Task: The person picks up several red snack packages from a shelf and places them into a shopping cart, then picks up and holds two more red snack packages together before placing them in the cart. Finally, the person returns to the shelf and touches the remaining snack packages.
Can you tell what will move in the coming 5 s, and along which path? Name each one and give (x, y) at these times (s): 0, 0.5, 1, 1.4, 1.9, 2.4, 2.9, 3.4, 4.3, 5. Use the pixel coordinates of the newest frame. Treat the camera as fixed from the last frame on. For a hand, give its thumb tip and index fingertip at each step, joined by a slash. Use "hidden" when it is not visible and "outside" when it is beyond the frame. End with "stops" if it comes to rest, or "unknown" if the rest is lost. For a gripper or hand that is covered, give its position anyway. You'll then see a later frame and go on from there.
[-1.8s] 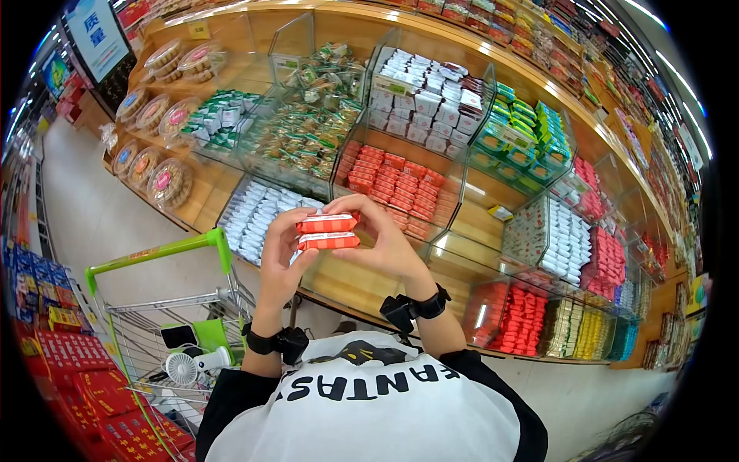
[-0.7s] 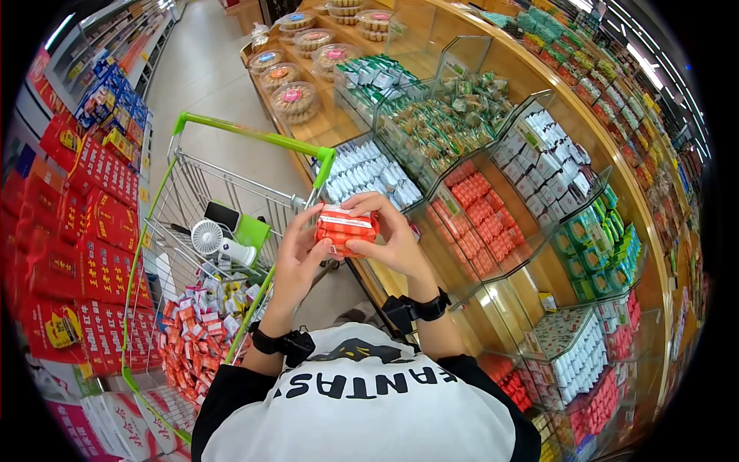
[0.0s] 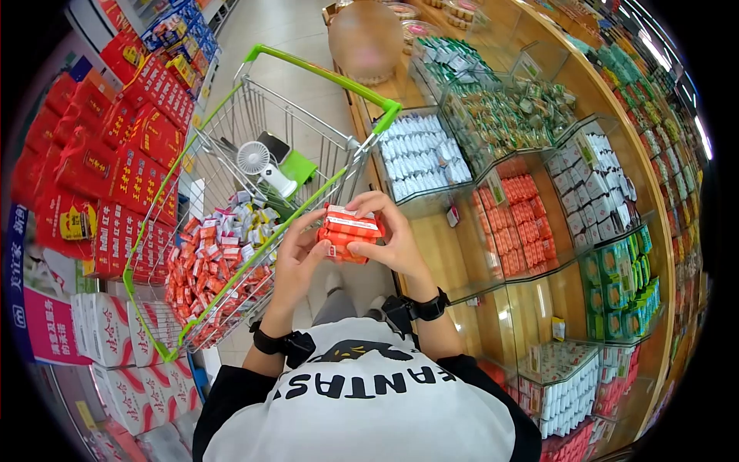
stack of red snack packages: (350, 233) (255, 239) (201, 252) (176, 260) (150, 297) (155, 316) (157, 301) (170, 307) hidden hidden
left hand: (328, 238)/(323, 208) (240, 250)/(230, 222) (191, 263)/(181, 240) (166, 267)/(161, 249) (144, 305)/(139, 292) (151, 324)/(149, 316) (151, 315)/(150, 310) (171, 316)/(168, 314) (169, 320)/(165, 319) (161, 314)/(162, 307)
right hand: (351, 244)/(359, 214) (257, 249)/(256, 219) (204, 259)/(200, 234) (182, 270)/(172, 245) (155, 302)/(145, 283) (155, 318)/(146, 302) (160, 300)/(157, 287) (164, 307)/(166, 289) (168, 294)/(168, 289) (168, 305)/(162, 303)

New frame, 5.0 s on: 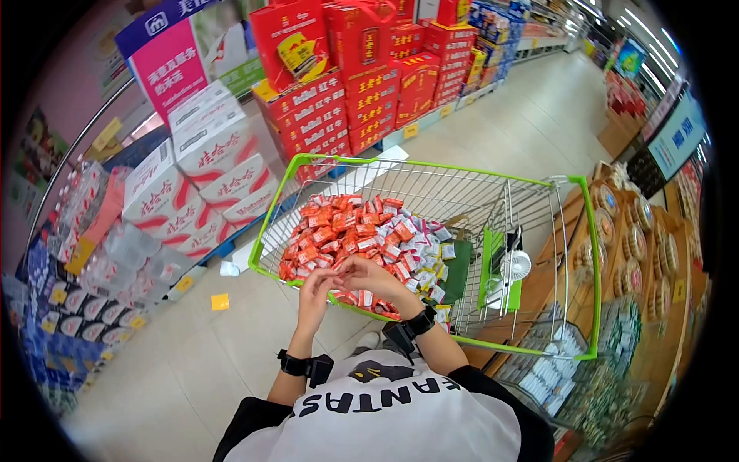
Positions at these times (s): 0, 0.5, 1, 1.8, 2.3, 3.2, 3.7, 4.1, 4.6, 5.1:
left hand: (330, 276)/(337, 272) (365, 278)/(372, 276) (402, 286)/(408, 284) (510, 386)/(515, 385) outside outside outside outside (559, 451)/(549, 446) (557, 447)/(551, 437)
right hand: (348, 281)/(341, 270) (377, 297)/(377, 280) (405, 312)/(410, 292) (497, 407)/(514, 390) outside/(530, 457) outside outside outside outside outside

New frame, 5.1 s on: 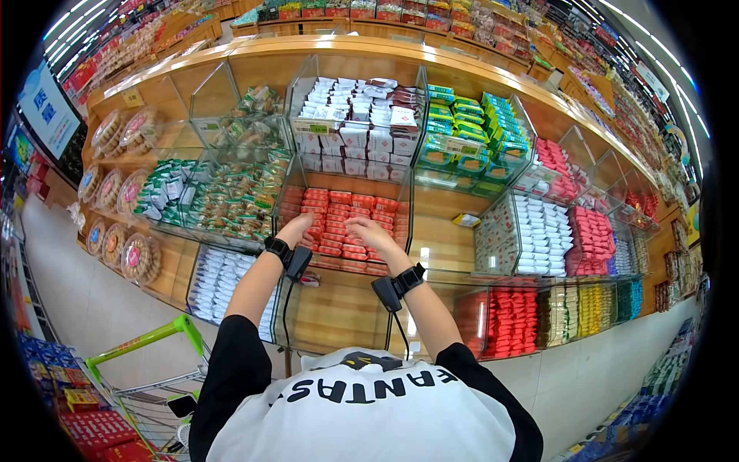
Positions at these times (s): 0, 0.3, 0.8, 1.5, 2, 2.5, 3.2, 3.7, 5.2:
stack of red snack packages: hidden hidden hidden hidden (335, 237) (351, 234) (333, 245) (313, 268) (335, 378)
left hand: (314, 206)/(308, 215) (316, 207)/(312, 216) (321, 209)/(312, 218) (327, 216)/(315, 213) (324, 217)/(315, 216) (341, 210)/(335, 208) (319, 251)/(324, 232) (302, 273)/(292, 247) (324, 389)/(308, 379)
right hand: (350, 222)/(344, 221) (350, 222)/(344, 222) (348, 226)/(342, 226) (350, 228)/(344, 227) (356, 236)/(350, 235) (359, 240)/(364, 224) (337, 255)/(343, 230) (322, 284)/(325, 252) (352, 391)/(340, 366)

